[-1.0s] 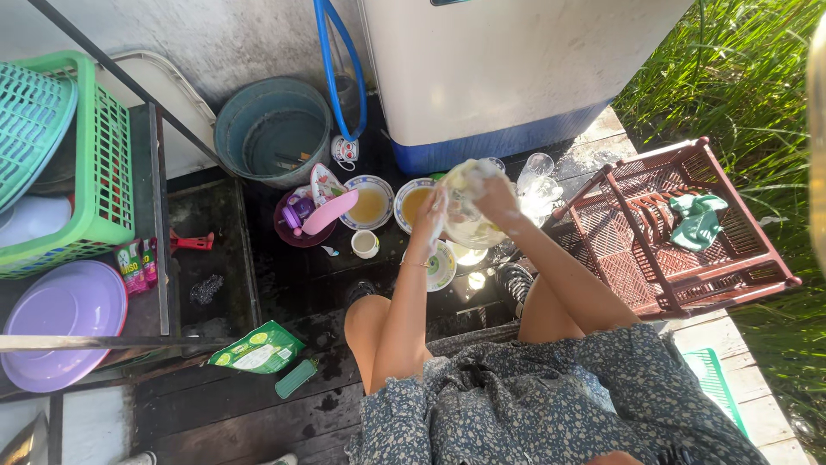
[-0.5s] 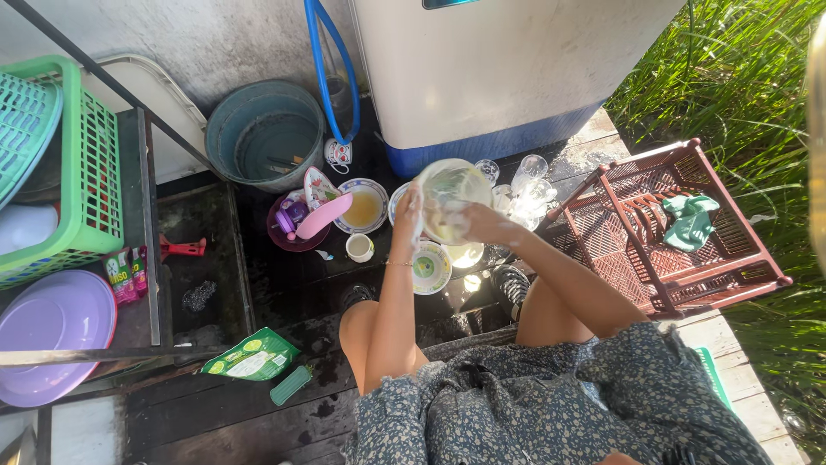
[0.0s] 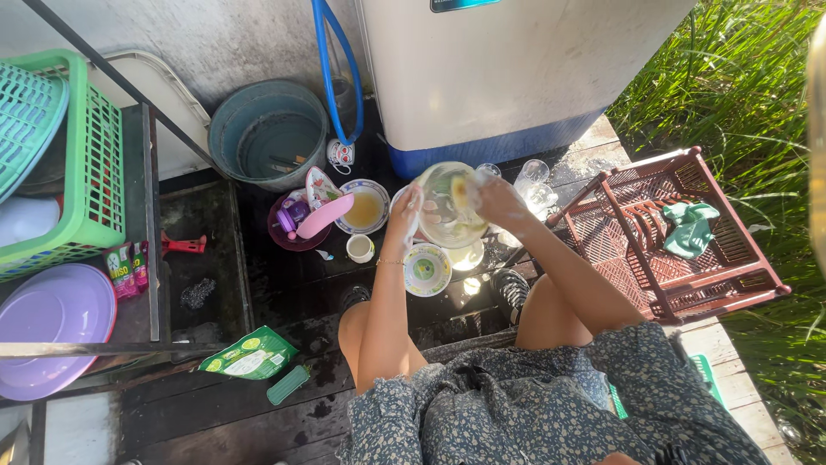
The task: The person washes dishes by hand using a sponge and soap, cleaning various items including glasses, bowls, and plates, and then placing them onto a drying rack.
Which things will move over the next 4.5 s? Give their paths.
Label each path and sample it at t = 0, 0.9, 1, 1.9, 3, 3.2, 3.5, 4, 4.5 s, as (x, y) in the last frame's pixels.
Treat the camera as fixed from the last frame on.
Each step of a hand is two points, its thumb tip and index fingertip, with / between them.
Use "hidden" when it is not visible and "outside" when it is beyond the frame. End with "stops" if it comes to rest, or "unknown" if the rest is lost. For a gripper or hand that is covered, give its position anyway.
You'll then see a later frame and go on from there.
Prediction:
clear glass bowl: (450, 204) (444, 192) (451, 190) (462, 195) (449, 188) (463, 200) (440, 189) (434, 208) (424, 267)
yellow soapy sponge: (462, 191) (517, 168) (480, 194) (490, 175) (487, 183) (480, 180) (458, 218) (474, 229) (484, 236)
left hand: (420, 189)/(420, 182) (416, 182)/(423, 187) (428, 180)/(430, 180) (443, 189)/(446, 196) (422, 177)/(428, 180) (444, 189)/(449, 184) (411, 176)/(420, 182) (452, 267)/(454, 265) (396, 239)/(393, 234)
right hand: (473, 212)/(462, 194) (500, 168)/(506, 169) (461, 198)/(467, 191) (474, 175)/(480, 159) (474, 187)/(485, 167) (470, 195)/(485, 176) (450, 218)/(454, 192) (466, 238)/(465, 241) (453, 283)/(455, 281)

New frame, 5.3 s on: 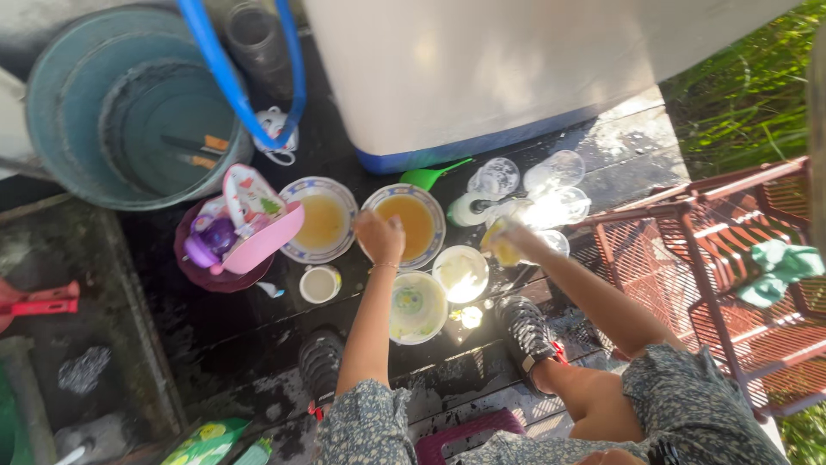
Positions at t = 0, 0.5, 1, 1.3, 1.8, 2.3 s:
yellow soapy sponge: (501, 240) (502, 204) (497, 203) (506, 200) stops
left hand: (396, 216)/(375, 212) (480, 175)/(466, 166) (433, 184)/(419, 175) (425, 193)/(412, 180) (487, 170)/(473, 159) (376, 214)/(367, 198)
right hand: (486, 249)/(485, 240) (517, 178)/(496, 190) (516, 177)/(498, 187) (519, 178)/(513, 187) (515, 194)/(511, 171) (520, 177)/(507, 193)

